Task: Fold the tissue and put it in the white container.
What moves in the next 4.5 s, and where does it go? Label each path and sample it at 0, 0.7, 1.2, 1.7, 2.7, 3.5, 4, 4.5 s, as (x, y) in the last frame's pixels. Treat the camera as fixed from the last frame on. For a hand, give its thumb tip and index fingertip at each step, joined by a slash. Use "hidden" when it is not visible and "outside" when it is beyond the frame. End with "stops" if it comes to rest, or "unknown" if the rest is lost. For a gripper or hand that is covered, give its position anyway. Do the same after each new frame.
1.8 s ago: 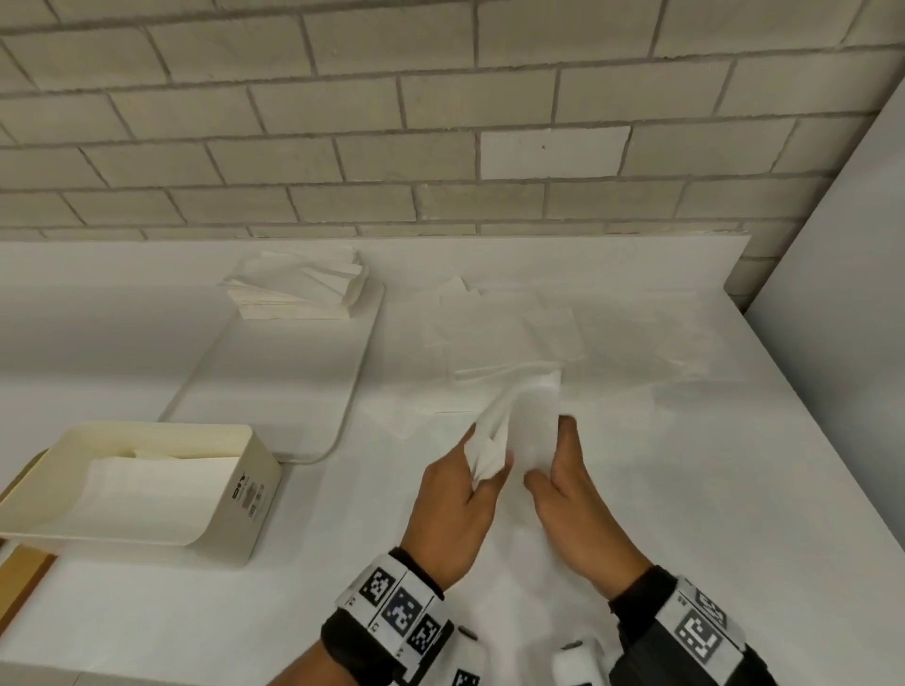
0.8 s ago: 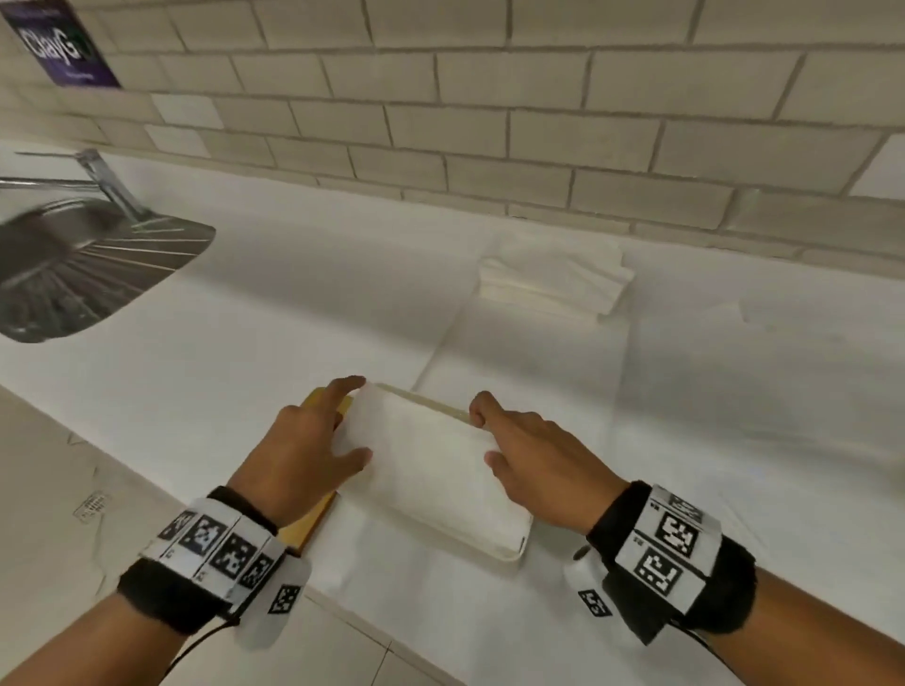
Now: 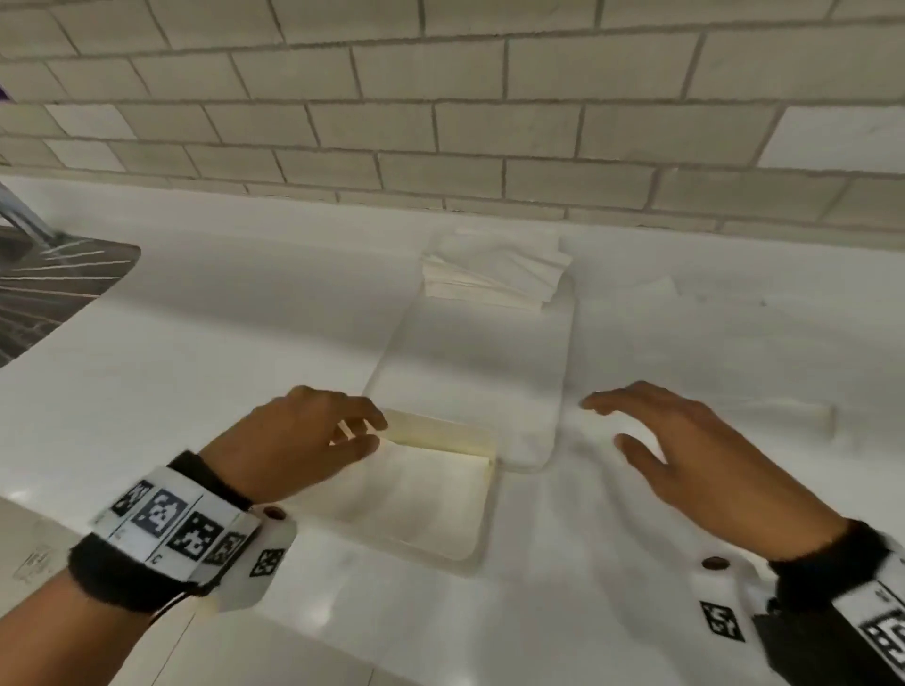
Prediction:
white tissue bundle: hidden outside outside outside outside (874, 367) outside outside
left hand: (379, 441)/(388, 437) (807, 461)/(868, 421) (893, 396)/(887, 398) outside outside (700, 329)/(732, 336) (827, 391)/(871, 405) (857, 449)/(868, 436)
right hand: (617, 432)/(581, 397) outside outside outside outside (803, 495)/(794, 505) outside outside/(896, 437)

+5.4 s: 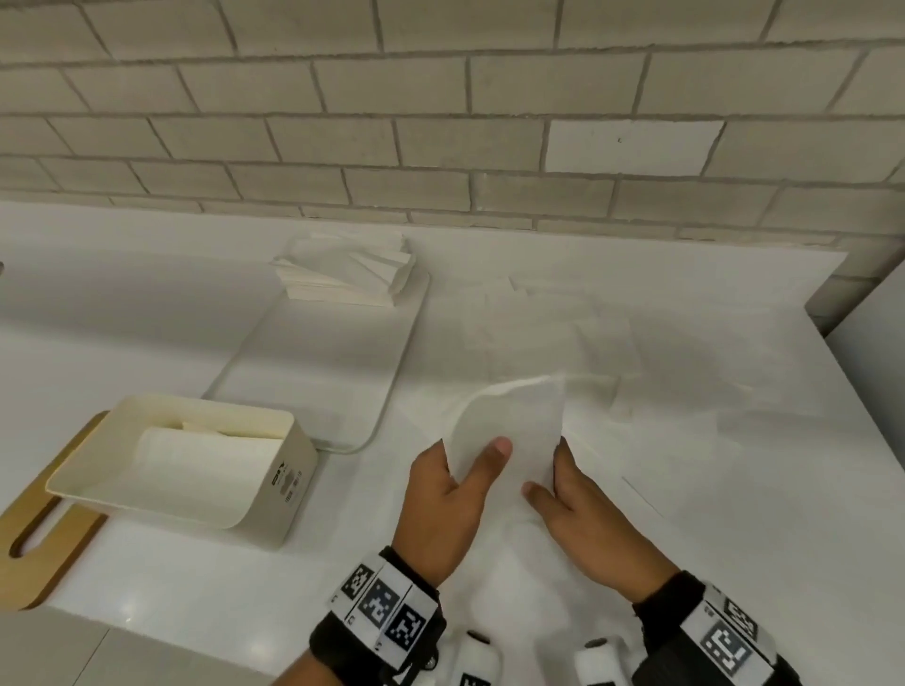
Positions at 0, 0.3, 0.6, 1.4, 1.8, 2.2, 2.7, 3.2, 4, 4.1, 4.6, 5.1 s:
white tissue bundle: (512, 431) (513, 439) (332, 403) (108, 466) (288, 431) stops
white tissue bundle: hidden hidden hidden hidden hidden (538, 435) (652, 374) (594, 399) (590, 450) (577, 450) (567, 410) (578, 416)
left hand: (502, 440)/(519, 427) (509, 449)/(523, 436) (369, 374)/(366, 351) (141, 470)/(139, 439) (159, 434)/(171, 426) (456, 342)/(468, 340) (689, 392)/(664, 378) (581, 348)/(559, 331) (627, 400)/(583, 414) (600, 386)/(555, 410) (558, 369)/(577, 380) (558, 367)/(562, 411)
right hand: (524, 476)/(516, 438) (513, 483)/(513, 426) (439, 453)/(429, 430) (261, 457)/(245, 432) (357, 399)/(326, 376) (568, 467)/(540, 448) (666, 342)/(677, 354) (609, 390)/(607, 339) (612, 391)/(608, 339) (604, 390)/(598, 344) (576, 374)/(584, 341) (580, 363)/(594, 339)

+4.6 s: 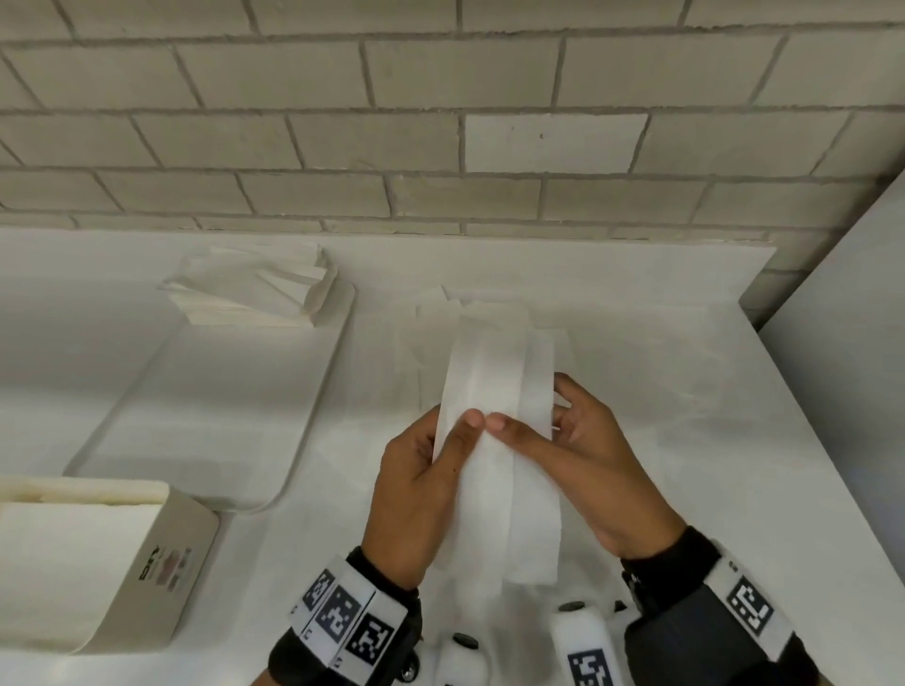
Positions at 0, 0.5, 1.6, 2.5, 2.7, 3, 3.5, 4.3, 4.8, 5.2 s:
white tissue bundle: (498, 446) (509, 453) (480, 454) (515, 453) (523, 485) (516, 493) (442, 421) (535, 524) (533, 490) (521, 473)
left hand: (474, 415)/(498, 423) (475, 413)/(479, 468) (429, 399)/(466, 407) (464, 428)/(479, 424) (480, 423)/(522, 423) (507, 443)/(523, 436) (448, 390)/(444, 388) (538, 528)/(541, 518) (526, 453)/(510, 424) (501, 432)/(475, 395)
right hand: (493, 422)/(504, 377) (494, 412)/(516, 372) (525, 409)/(519, 420) (557, 445)/(542, 423) (531, 447)/(550, 407) (515, 474)/(525, 423) (608, 469)/(595, 423) (622, 418)/(629, 449) (605, 408)/(586, 390) (617, 385)/(606, 381)

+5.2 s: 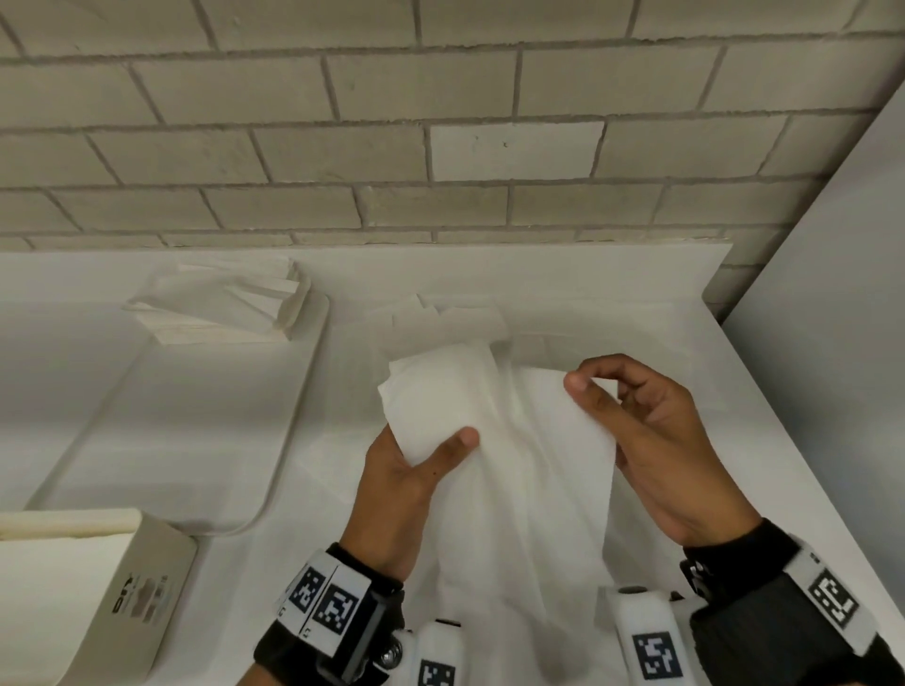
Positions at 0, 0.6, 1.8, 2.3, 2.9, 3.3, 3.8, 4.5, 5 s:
white tissue bundle: (502, 474) (493, 473) (492, 464) (496, 449) (280, 463) outside (14, 616) (59, 599) (59, 599)
left hand: (478, 435)/(452, 400) (478, 440)/(459, 383) (483, 432)/(492, 406) (495, 447)/(488, 413) (248, 411)/(246, 374) outside outside (52, 685)/(14, 623) (169, 381)/(158, 350)
right hand: (585, 381)/(575, 378) (522, 360)/(527, 366) (510, 456)/(522, 438) (499, 499)/(509, 438) (366, 500)/(360, 470) outside (93, 581)/(58, 544) (479, 481)/(466, 438) (565, 455)/(546, 445)

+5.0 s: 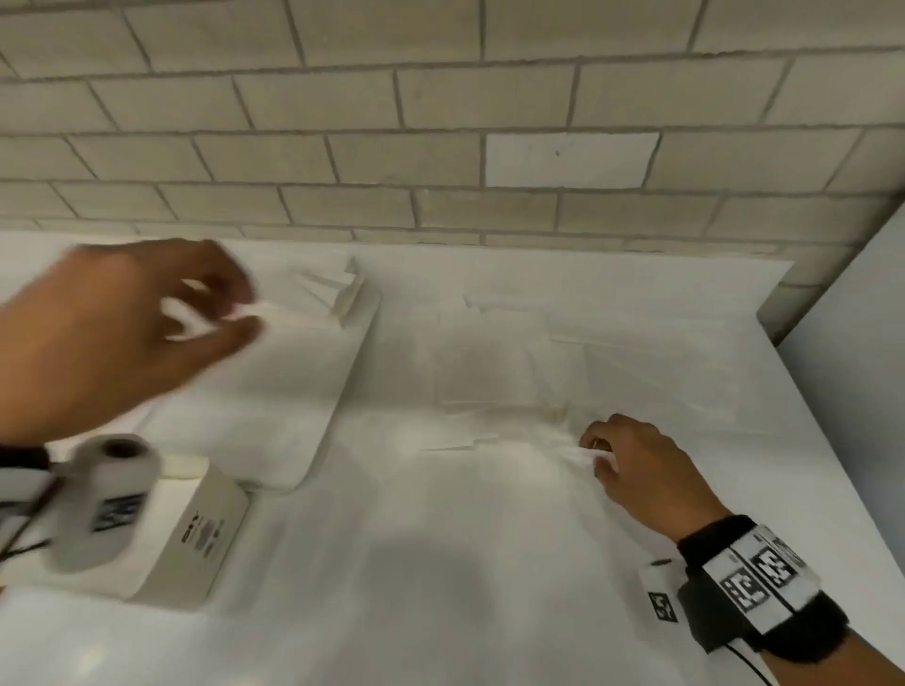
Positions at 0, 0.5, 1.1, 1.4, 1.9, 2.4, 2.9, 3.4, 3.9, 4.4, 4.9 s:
white tissue bundle: (552, 453) (633, 432) (558, 476) (460, 372) (628, 516) (596, 495) (572, 494) (470, 471) (472, 395) (505, 411) (501, 402)
left hand: (249, 342)/(242, 317) (603, 437)/(596, 428) (514, 410)/(504, 394) (462, 373)/(456, 363) (589, 517)/(596, 501) (575, 479)/(572, 477) (556, 474)/(567, 472) (437, 448)/(436, 461) (457, 367)/(453, 341) (468, 416)/(476, 406) (497, 416)/(504, 397)
right hand: (593, 456)/(575, 445) (699, 420)/(691, 329) (635, 463)/(617, 433) (651, 459)/(634, 436) (670, 497)/(634, 482) (647, 444)/(638, 425) (609, 450)/(568, 377) (506, 398)/(496, 385) (535, 379)/(529, 389) (611, 403)/(609, 397) (604, 375)/(607, 372)

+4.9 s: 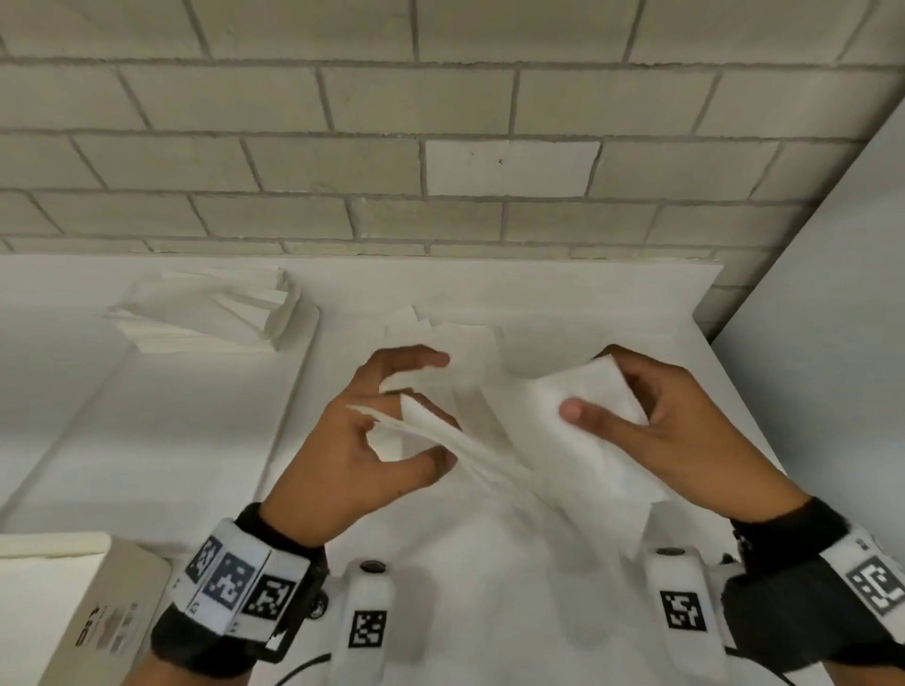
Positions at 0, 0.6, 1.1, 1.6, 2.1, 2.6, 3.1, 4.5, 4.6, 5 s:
white tissue bundle: (460, 446) (493, 440) (433, 381) (415, 380) (452, 473) (515, 461) (448, 519) (455, 510) (455, 496) (400, 535)
left hand: (456, 463)/(463, 439) (468, 402)/(450, 453) (405, 379)/(409, 326) (401, 363)/(405, 319) (448, 427)/(485, 408) (485, 412)/(510, 394) (424, 467)/(419, 430) (426, 528)/(434, 497) (424, 518)/(431, 490) (385, 488)/(393, 469)
right hand: (568, 408)/(569, 403) (604, 356)/(588, 348) (608, 356)/(609, 354) (595, 385)/(578, 373) (618, 399)/(621, 394) (590, 298)/(551, 315) (487, 501)/(465, 438) (469, 536)/(456, 479) (464, 539)/(450, 473) (457, 527)/(458, 517)

